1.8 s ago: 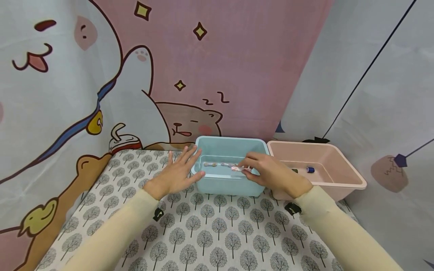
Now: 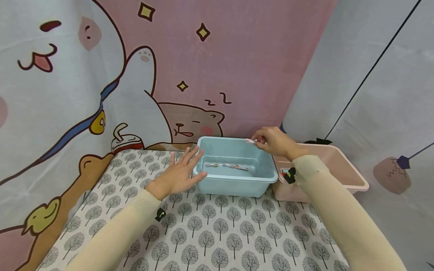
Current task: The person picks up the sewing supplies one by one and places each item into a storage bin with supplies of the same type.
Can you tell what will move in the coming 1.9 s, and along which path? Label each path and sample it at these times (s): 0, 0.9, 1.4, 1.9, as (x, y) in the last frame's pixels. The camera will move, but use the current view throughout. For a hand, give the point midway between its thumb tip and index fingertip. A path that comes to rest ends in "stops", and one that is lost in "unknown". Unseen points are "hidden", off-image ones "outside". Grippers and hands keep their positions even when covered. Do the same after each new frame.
small pink and white sewing tool: (252, 141) (244, 166) stops
right hand: (259, 143) (261, 145) (260, 151) (261, 161)

